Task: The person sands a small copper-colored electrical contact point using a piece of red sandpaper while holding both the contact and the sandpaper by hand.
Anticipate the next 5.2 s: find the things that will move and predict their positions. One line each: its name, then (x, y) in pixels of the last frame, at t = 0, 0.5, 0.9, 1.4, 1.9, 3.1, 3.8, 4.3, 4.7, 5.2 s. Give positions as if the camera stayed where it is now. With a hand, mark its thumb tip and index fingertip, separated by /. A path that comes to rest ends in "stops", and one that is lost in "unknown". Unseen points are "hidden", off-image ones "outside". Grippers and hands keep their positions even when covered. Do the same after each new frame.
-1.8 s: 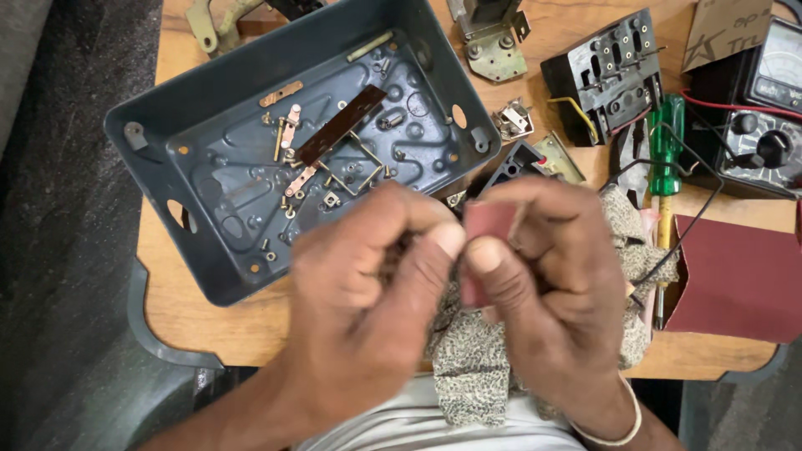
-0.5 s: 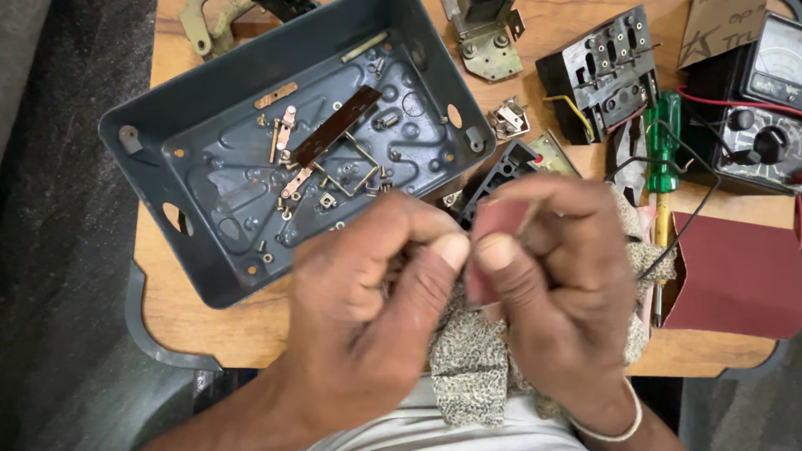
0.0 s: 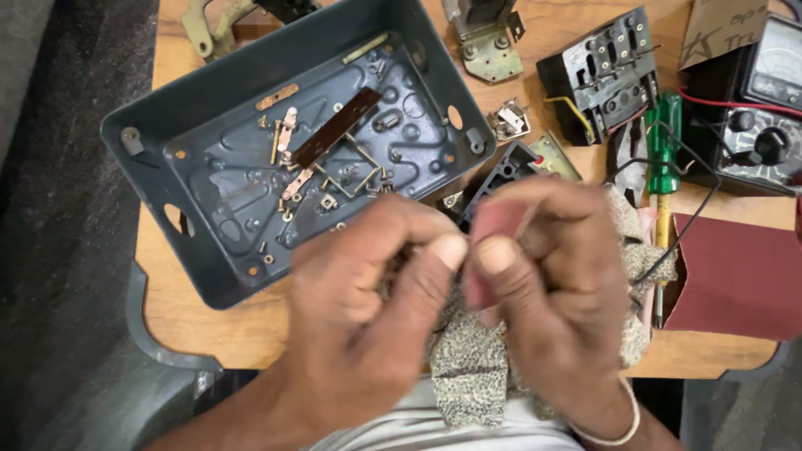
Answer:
folded piece of red sandpaper: (491, 249) (511, 239) (485, 249) (511, 233) (505, 235) (516, 234) (508, 240) (519, 234) (492, 250) (534, 230)
small copper contact strip: hidden (473, 248) (474, 248) (475, 248) hidden (481, 248) hidden hidden hidden (493, 253)
left hand: (451, 240)/(454, 251) (468, 252)/(468, 261) (450, 245)/(453, 259) (471, 252)/(466, 261) (461, 245)/(462, 258) (470, 258)/(471, 266) (463, 248)/(467, 261) (474, 252)/(475, 261) (458, 239)/(459, 252) (484, 262)/(480, 266)
right hand: (496, 238)/(518, 197) (504, 240)/(530, 197) (484, 247)/(503, 199) (515, 231)/(541, 182) (498, 232)/(518, 195) (511, 230)/(535, 189) (507, 232)/(529, 187) (513, 230)/(535, 189) (489, 246)/(508, 197) (530, 229)/(552, 181)

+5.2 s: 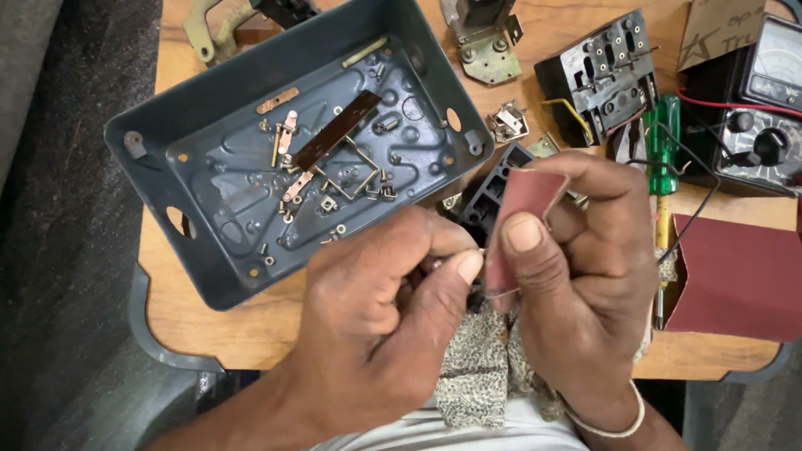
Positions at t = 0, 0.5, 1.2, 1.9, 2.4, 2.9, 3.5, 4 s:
folded piece of red sandpaper: (518, 229) (496, 242) (500, 236) (481, 246) (487, 243) (512, 258) (498, 256) (522, 249)
small copper contact strip: (476, 252) hidden hidden hidden hidden (461, 253) (465, 243) (451, 239)
left hand: (468, 261)/(464, 265) (457, 253)/(455, 260) (458, 257)/(457, 265) (450, 238)/(450, 255) (450, 250)/(451, 258) (458, 254)/(457, 263) (456, 259)/(458, 249) (454, 259)/(450, 253)
right hand: (513, 228)/(534, 180) (494, 237)/(514, 192) (495, 233)/(518, 185) (477, 237)/(495, 192) (484, 233)/(505, 186) (534, 231)/(552, 203) (490, 254)/(489, 242) (522, 251)/(512, 234)

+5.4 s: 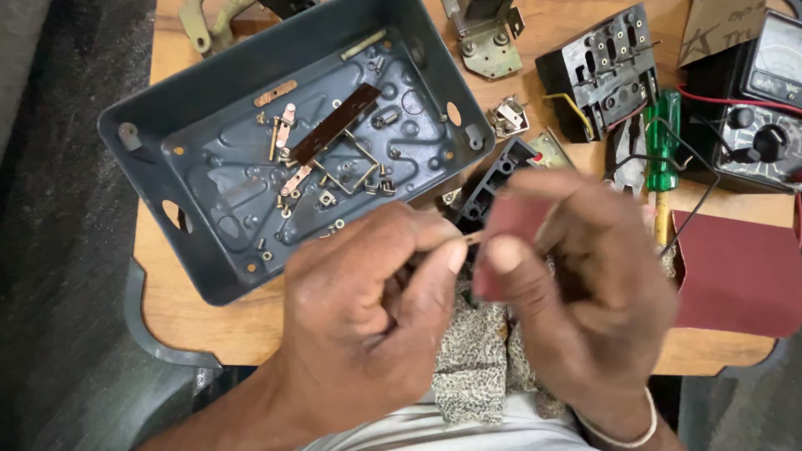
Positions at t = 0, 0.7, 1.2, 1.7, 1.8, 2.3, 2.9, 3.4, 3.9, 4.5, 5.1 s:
folded piece of red sandpaper: (506, 243) (498, 256) (485, 263) (524, 238) (486, 258) (513, 236) (503, 239) (510, 229) (477, 255) (481, 261) (474, 263)
small copper contact strip: (465, 239) (464, 243) (456, 242) (479, 258) (478, 256) (473, 245) (466, 241) (470, 242) hidden hidden hidden
left hand: (450, 251)/(454, 247) (454, 258)/(450, 257) (447, 253)/(444, 247) (467, 276)/(466, 275) (453, 258)/(453, 262) (464, 254)/(459, 260) (451, 256)/(449, 254) (464, 251)/(463, 250) (445, 255)/(438, 262) (456, 250)/(454, 267) (452, 243)/(454, 261)
right hand: (501, 236)/(527, 172) (490, 248)/(523, 201) (471, 261)/(496, 222) (522, 230)/(567, 186) (477, 259)/(514, 213) (506, 228)/(549, 179) (492, 236)/(531, 186) (506, 218)/(548, 172) (470, 261)/(501, 203) (475, 271)/(501, 208) (465, 265)/(485, 210)

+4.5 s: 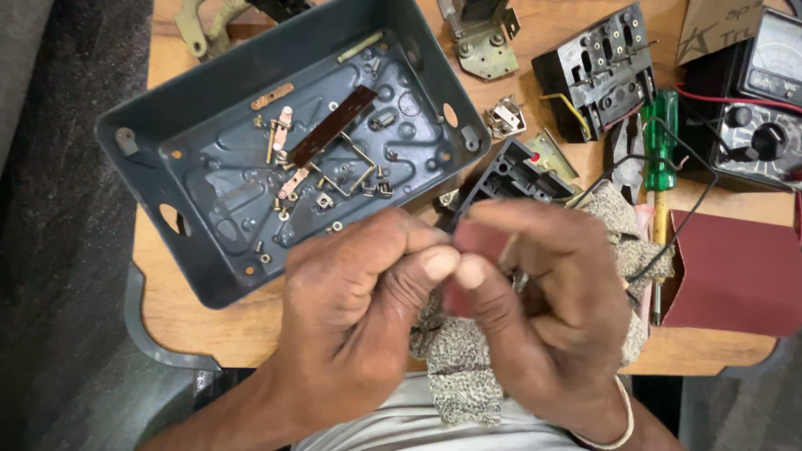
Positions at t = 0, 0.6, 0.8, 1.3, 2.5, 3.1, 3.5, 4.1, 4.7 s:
folded piece of red sandpaper: (472, 263) (466, 265) (462, 274) (495, 263) (490, 254) (487, 266) (513, 250) (512, 250) (501, 249)
small copper contact strip: hidden hidden hidden (457, 240) (458, 248) (467, 254) (473, 259) (473, 255) (466, 252)
left hand: (447, 252)/(445, 269) (444, 246)/(446, 263) (439, 247)/(443, 252) (441, 249)/(437, 248) (443, 257)/(444, 264) (443, 249)/(440, 255) (455, 263)/(451, 269) stops
right hand: (466, 273)/(492, 211) (457, 268)/(477, 213) (450, 276)/(467, 219) (500, 254)/(514, 209) (494, 241)/(512, 189) (487, 260)/(498, 206) (508, 243)/(523, 195) (518, 238)/(529, 189) (499, 244)/(512, 201)

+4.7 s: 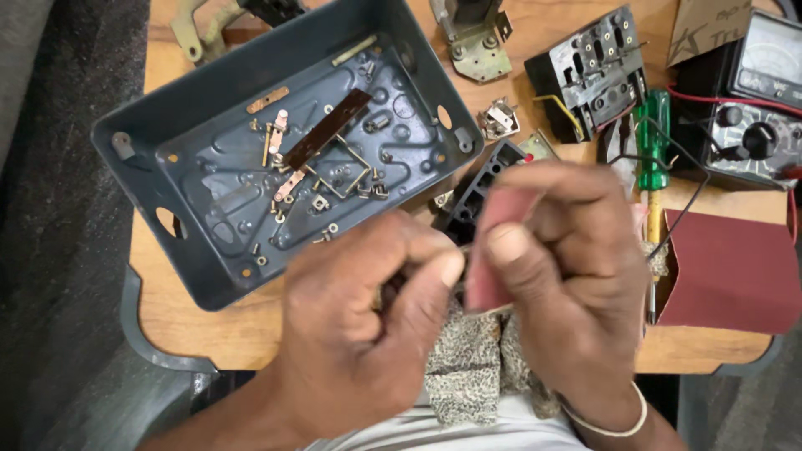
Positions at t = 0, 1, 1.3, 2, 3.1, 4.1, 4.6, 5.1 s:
folded piece of red sandpaper: (497, 247) (483, 258) (483, 264) (491, 251) (542, 243) (495, 260) (674, 129) (526, 120)
small copper contact strip: (461, 251) hidden hidden (457, 236) (460, 237) (454, 246) (642, 55) (486, 93)
left hand: (455, 257)/(446, 268) (438, 241)/(433, 248) (436, 249)/(435, 253) (437, 243)/(435, 255) (432, 246)/(434, 251) (442, 268)/(439, 244) (440, 287)/(437, 245) (448, 298)/(449, 258)
right hand: (495, 242)/(508, 198) (485, 244)/(493, 196) (484, 250)/(493, 199) (492, 234)/(505, 185) (566, 218)/(581, 176) (490, 240)/(482, 231) (714, 15)/(709, 34) (513, 59)/(515, 65)

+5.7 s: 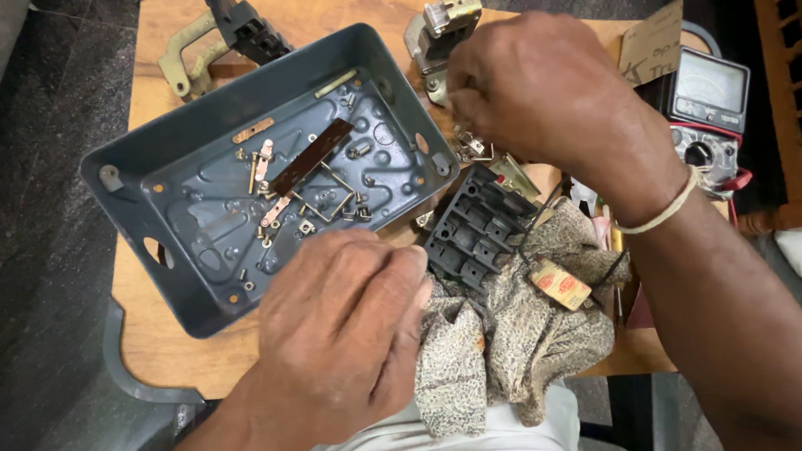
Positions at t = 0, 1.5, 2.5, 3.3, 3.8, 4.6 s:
folded piece of red sandpaper: hidden (436, 247) (430, 251) (464, 254) (483, 246) (512, 237)
small copper contact strip: (264, 159) hidden hidden hidden (475, 232) (442, 249)
dark brown flat plate with metal rods: (311, 157) (311, 157) (335, 167) (335, 157) stops
left hand: (417, 291)/(416, 257) (278, 175)/(285, 157) (287, 184)/(289, 161) (382, 235)/(406, 201) (454, 254)/(465, 234) (429, 246)/(430, 262)
right hand: (460, 96)/(461, 96) (422, 263)/(417, 198) (414, 267)/(412, 206) (458, 244)/(449, 223) (483, 243)/(481, 217) (507, 239)/(561, 156)

